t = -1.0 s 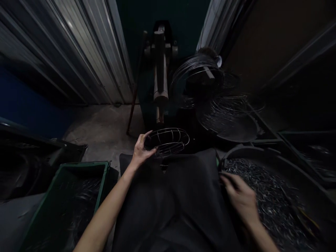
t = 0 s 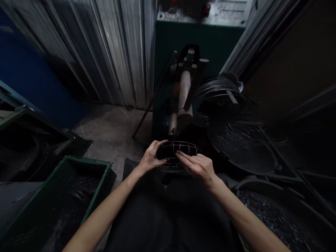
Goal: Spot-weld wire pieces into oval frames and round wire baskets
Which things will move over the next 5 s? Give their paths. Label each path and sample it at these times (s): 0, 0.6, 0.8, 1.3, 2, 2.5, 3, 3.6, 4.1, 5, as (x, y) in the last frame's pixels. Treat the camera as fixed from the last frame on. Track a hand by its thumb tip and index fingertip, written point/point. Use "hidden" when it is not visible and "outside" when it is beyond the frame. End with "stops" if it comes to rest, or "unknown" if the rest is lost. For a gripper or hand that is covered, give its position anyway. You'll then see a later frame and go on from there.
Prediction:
round wire basket: (177, 155) (176, 146) (175, 145) (171, 146) (179, 180) (179, 183) (182, 172) (178, 169) (175, 162) (173, 151)
short wire piece: (177, 150) (175, 142) (174, 140) hidden hidden hidden hidden hidden hidden hidden
short wire piece: hidden hidden hidden hidden hidden (222, 216) (199, 187) (180, 172) (177, 156) (173, 146)
left hand: (167, 158)/(167, 141) (166, 150)/(164, 134) (165, 149)/(164, 133) (158, 150)/(154, 131) (163, 178)/(165, 161) (169, 180)/(169, 165) (169, 173)/(168, 157) (168, 173)/(168, 161) (165, 164)/(165, 151) (164, 154)/(163, 141)
right hand: (185, 157)/(176, 154) (182, 150)/(172, 148) (181, 149)/(172, 146) (196, 161)/(189, 153) (251, 230)/(255, 238) (228, 220)/(224, 216) (202, 191)/(200, 187) (184, 174)/(180, 172) (185, 165)/(175, 160) (179, 155)/(169, 152)

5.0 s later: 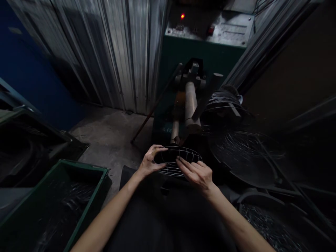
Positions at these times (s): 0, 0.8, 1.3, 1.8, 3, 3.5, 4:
round wire basket: (177, 160) (177, 155) (179, 167) (184, 177) (179, 167) stops
short wire piece: hidden hidden hidden (261, 233) (181, 161) (180, 161) (178, 161)
left hand: (167, 163)/(167, 150) (165, 157)/(166, 144) (162, 169)/(161, 149) (167, 176)/(173, 161) (165, 169)/(171, 155) stops
right hand: (183, 166)/(173, 161) (181, 157)/(173, 154) outside (264, 243)/(259, 235) (183, 167)/(179, 165) (185, 169)/(178, 163) (186, 170)/(176, 165)

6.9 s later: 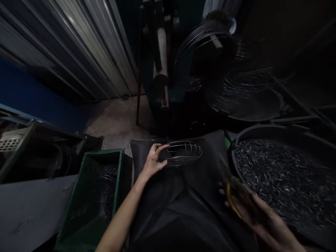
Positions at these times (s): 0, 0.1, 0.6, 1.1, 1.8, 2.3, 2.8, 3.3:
yellow-handled pliers: (235, 193) (221, 197) (206, 180) (202, 174) (200, 177) (206, 176) (205, 174) (202, 175)
left hand: (164, 159)/(168, 145) (164, 159)/(168, 145) (166, 161)/(161, 146) (166, 162)/(167, 147) (167, 159)/(168, 150) (167, 162)/(169, 152) (167, 161)/(168, 151) (167, 159)/(169, 149)
right hand: (250, 190)/(230, 184) (237, 195)/(219, 191) (203, 197)/(202, 192) (199, 186)/(201, 187) (194, 191)/(192, 186) (207, 190)/(203, 180) (205, 187)/(202, 178) (203, 189)/(205, 190)

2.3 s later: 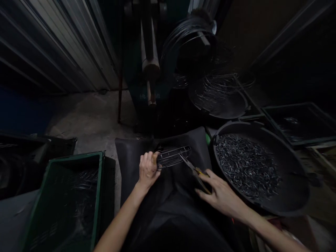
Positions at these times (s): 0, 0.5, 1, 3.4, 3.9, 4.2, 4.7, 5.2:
round wire basket: (173, 157) (172, 155) (173, 155) (155, 120) (155, 114) (155, 115) (153, 113) (160, 125)
yellow-handled pliers: (196, 174) (196, 172) (194, 174) hidden hidden hidden (255, 177) (255, 177)
left hand: (157, 163)/(158, 153) (156, 162)/(157, 152) (156, 161)/(158, 150) (140, 125)/(134, 115) (140, 120)/(133, 111) (140, 119)/(133, 110) (140, 123)/(132, 114) (146, 132)/(142, 118)
right hand: (198, 188)/(193, 178) (197, 185)/(192, 176) (197, 190)/(197, 188) unknown

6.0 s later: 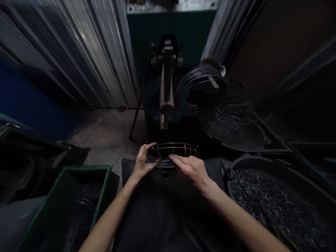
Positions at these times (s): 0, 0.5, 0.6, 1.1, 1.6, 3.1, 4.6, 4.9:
round wire basket: (173, 154) (171, 151) (171, 148) (167, 140) (166, 139) (170, 150) (168, 138) (166, 137)
short wire piece: (170, 155) (170, 150) (168, 148) (165, 138) (164, 135) hidden hidden hidden
left hand: (157, 158)/(156, 144) (157, 155)/(154, 141) (157, 154)/(153, 140) (154, 146)/(151, 133) (154, 143)/(149, 129) (158, 155)/(153, 141) (157, 144)/(153, 131) (156, 141)/(153, 128)
right hand: (176, 161)/(169, 156) (175, 156)/(167, 154) (175, 154)/(167, 152) (172, 143)/(163, 142) (168, 141)/(160, 139) unknown

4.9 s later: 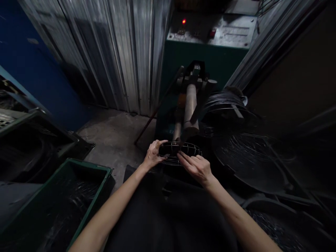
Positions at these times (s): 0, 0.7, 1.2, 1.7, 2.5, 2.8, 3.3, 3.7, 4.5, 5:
round wire basket: (180, 153) (179, 159) (177, 168) (177, 166) (178, 167) (178, 161) (176, 156) (175, 156) (184, 170) (184, 163)
short wire piece: hidden hidden hidden (262, 233) (193, 191) (196, 201) (196, 210) (193, 211) (183, 163) (183, 158)
left hand: (167, 154)/(167, 141) (162, 162)/(161, 147) (164, 169)/(164, 156) (164, 168)/(164, 155) (163, 166)/(161, 152) (161, 163)/(158, 152) (160, 158)/(157, 148) (161, 160)/(157, 150) (170, 169)/(174, 154) (170, 165)/(173, 151)
right hand: (185, 158)/(176, 155) outside outside (267, 246)/(263, 229) (197, 196)/(190, 191) (198, 206)/(194, 203) (198, 212)/(194, 210) (196, 212)/(191, 210) (188, 172)/(180, 167) (189, 166)/(182, 161)

